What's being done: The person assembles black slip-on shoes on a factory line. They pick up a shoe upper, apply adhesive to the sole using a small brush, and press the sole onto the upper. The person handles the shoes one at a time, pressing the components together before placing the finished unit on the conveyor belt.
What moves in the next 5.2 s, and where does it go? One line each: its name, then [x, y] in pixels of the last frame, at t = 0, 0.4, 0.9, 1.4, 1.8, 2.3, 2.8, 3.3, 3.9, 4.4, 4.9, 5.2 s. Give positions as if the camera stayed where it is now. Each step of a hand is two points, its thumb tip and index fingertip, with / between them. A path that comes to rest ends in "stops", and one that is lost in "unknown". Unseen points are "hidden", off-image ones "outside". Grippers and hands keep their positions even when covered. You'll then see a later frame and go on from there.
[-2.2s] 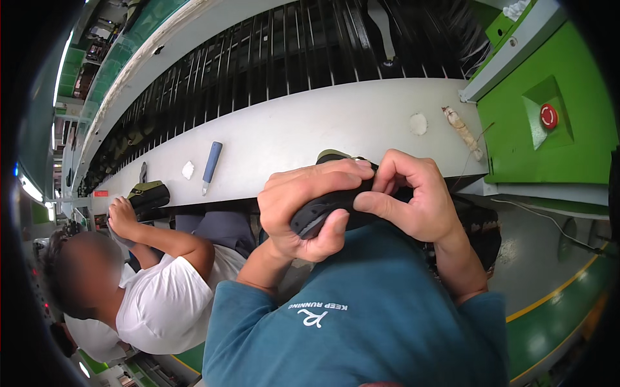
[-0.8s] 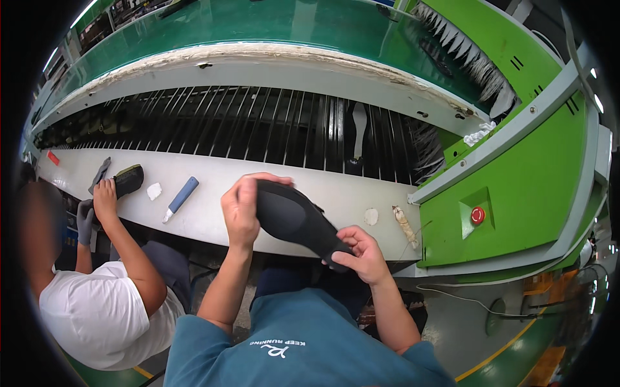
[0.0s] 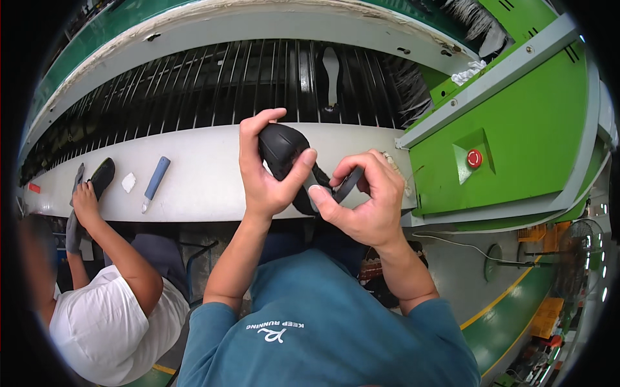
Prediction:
olive and black buckled shoe: [295, 166] [295, 176] [308, 234] [310, 236] [317, 233] [311, 240] [280, 193] [242, 205] [246, 200] [250, 207] [253, 203] [264, 203]
left hand: [308, 153]/[278, 114] [310, 172]/[290, 126] [291, 181]/[313, 166] [273, 206]/[326, 173] [343, 238]/[330, 174] [325, 235]/[319, 185] [294, 202]/[266, 147] [251, 230]/[218, 183] [234, 207]/[223, 181] [237, 223]/[222, 195] [234, 207]/[221, 189] [241, 201]/[219, 184]
right hand: [316, 190]/[341, 174] [294, 209]/[323, 189] [323, 212]/[329, 202] [332, 219]/[343, 206] [339, 221]/[348, 205] [327, 230]/[340, 220] [294, 198]/[304, 181] [251, 215]/[258, 203] [253, 199]/[252, 190] [251, 219]/[251, 209] [249, 212]/[261, 192] [285, 209]/[294, 193]

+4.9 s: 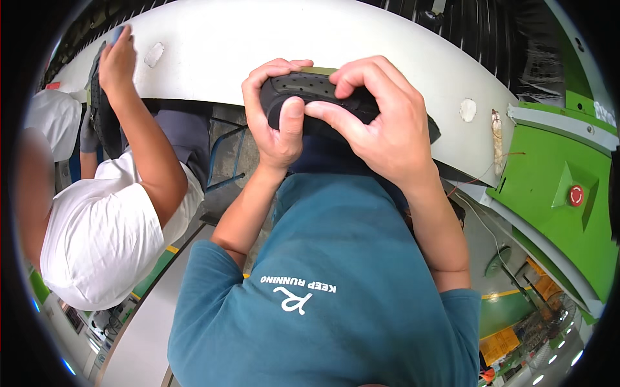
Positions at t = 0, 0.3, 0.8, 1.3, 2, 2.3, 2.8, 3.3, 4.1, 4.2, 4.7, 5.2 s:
olive and black buckled shoe: [329, 102] [344, 106] [344, 106] [349, 98] [385, 87] [375, 93] [381, 91] [388, 75] [380, 75] [384, 77] [396, 79] [390, 72]
left hand: [299, 100]/[283, 67] [312, 94]/[282, 60] [339, 107]/[283, 63] [332, 89]/[280, 51] [341, 124]/[336, 83] [348, 130]/[341, 86] [349, 121]/[344, 88] [366, 85]/[367, 48] [372, 78]/[363, 49] [370, 79]/[361, 52] [372, 83]/[366, 53] [363, 69]/[355, 43]
right hand: [319, 112]/[348, 90] [372, 125]/[392, 109] [367, 120]/[387, 89] [384, 105]/[388, 78] [388, 108]/[430, 61] [379, 115]/[401, 102] [387, 107]/[411, 100] [399, 95]/[419, 90] [395, 78]/[424, 76] [397, 80]/[432, 75] [404, 94]/[434, 82] [408, 85]/[433, 77]

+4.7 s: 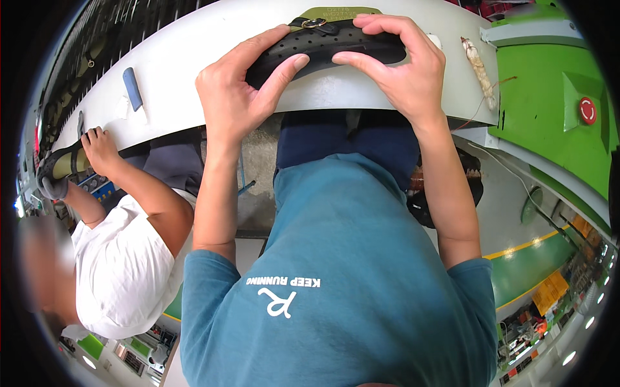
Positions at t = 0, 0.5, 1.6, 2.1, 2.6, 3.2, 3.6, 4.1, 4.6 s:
olive and black buckled shoe: [325, 44] [314, 41] [280, 36] [300, 23] outside [201, 44] [197, 61] [379, 74] hidden
left hand: [301, 59]/[285, 34] [286, 49]/[273, 29] [233, 16]/[247, 30] [239, 11]/[248, 30] [265, 16]/outside [308, 128]/outside [306, 138]/outside [339, 95]/[307, 33] [319, 80]/[302, 58]
right hand: [341, 55]/[366, 30] [340, 45]/[359, 24] [300, 47]/[296, 18] [318, 12]/outside outside unknown

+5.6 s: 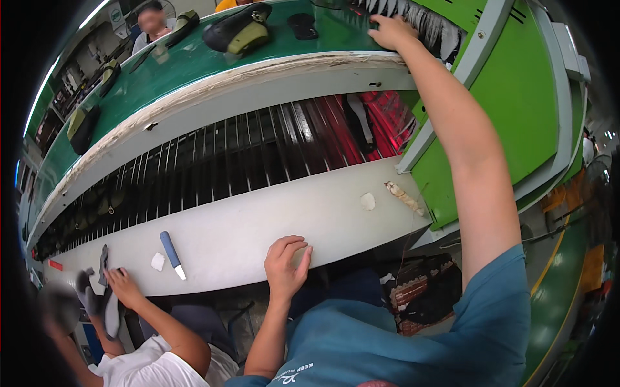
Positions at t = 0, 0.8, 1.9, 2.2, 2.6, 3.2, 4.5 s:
black shoe upper with grey insole: [359, 122] [359, 122] [359, 122] [359, 122] [359, 122] [346, 115] [321, 192]
left hand: [309, 250]/[304, 246] [309, 245]/[306, 244] [318, 240]/[315, 240] [327, 210]/[323, 209] [366, 156]/[361, 146] [366, 144]/[363, 130] [311, 171]/[294, 139]
right hand: [370, 29]/[374, 14] [391, 32]/[393, 26] [393, 34]/[410, 30] [387, 33]/[402, 27] [396, 34]/[407, 33] [387, 32]/[398, 31] [374, 36]/[385, 34]

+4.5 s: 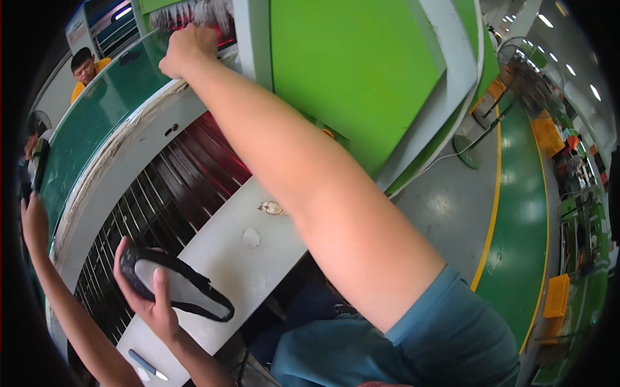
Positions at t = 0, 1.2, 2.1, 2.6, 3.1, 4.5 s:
black shoe upper with grey insole: [177, 283] [156, 297] [156, 303] [156, 305] [162, 307] [168, 310]
knife with tape-wrapped handle: [273, 208] [273, 208] [273, 208] [256, 193] [108, 241] [82, 274]
left hand: [158, 269]/[131, 244] [151, 274]/[153, 249] [151, 270]/[150, 249] [165, 268]/[155, 252] [174, 272]/[160, 254] [169, 271]/[160, 248]
right hand: [169, 60]/[183, 47] [170, 54]/[185, 42] [235, 182]/[235, 155] [253, 192]/[247, 181] [136, 144]/[91, 186] [87, 151]/[90, 199]

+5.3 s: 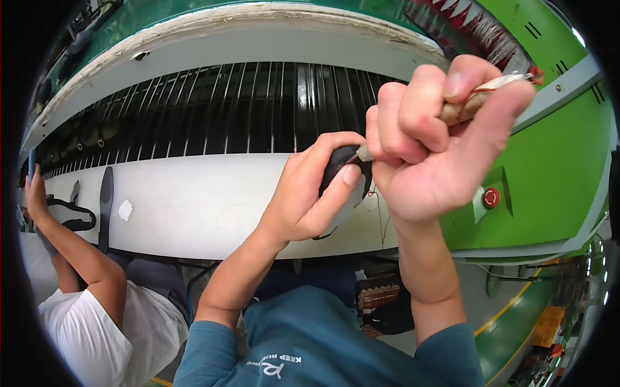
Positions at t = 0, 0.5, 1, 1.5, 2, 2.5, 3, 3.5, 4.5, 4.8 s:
black shoe upper with grey insole: [344, 192] [341, 190] [349, 190] [344, 181] [345, 183] [351, 190] [352, 201] [344, 201] [330, 201] [334, 203]
knife with tape-wrapped handle: [441, 118] [482, 134] [449, 111] [477, 132] [449, 120] [470, 148] [419, 220] stops
black ribbed rubber sole: [457, 47] [457, 47] [457, 47] [457, 47] [457, 47] [457, 47] [457, 47] [458, 42] [358, 226] [349, 227]
left hand: [354, 170]/[359, 143] [356, 157]/[361, 130] [358, 166]/[363, 137] [354, 142]/[360, 120] [353, 147]/[358, 123] [359, 150]/[374, 129] [363, 164]/[376, 143] [359, 166]/[369, 145] [347, 173]/[359, 150] [305, 172]/[365, 154]
right hand: [531, 110]/[457, 83] [536, 109]/[485, 88] [527, 98]/[467, 78] [537, 113]/[491, 80] [518, 95]/[469, 80] [482, 123]/[451, 110] [428, 119]/[446, 106] [446, 35]/[466, 24] [369, 218]/[361, 221] [361, 221]/[352, 229]

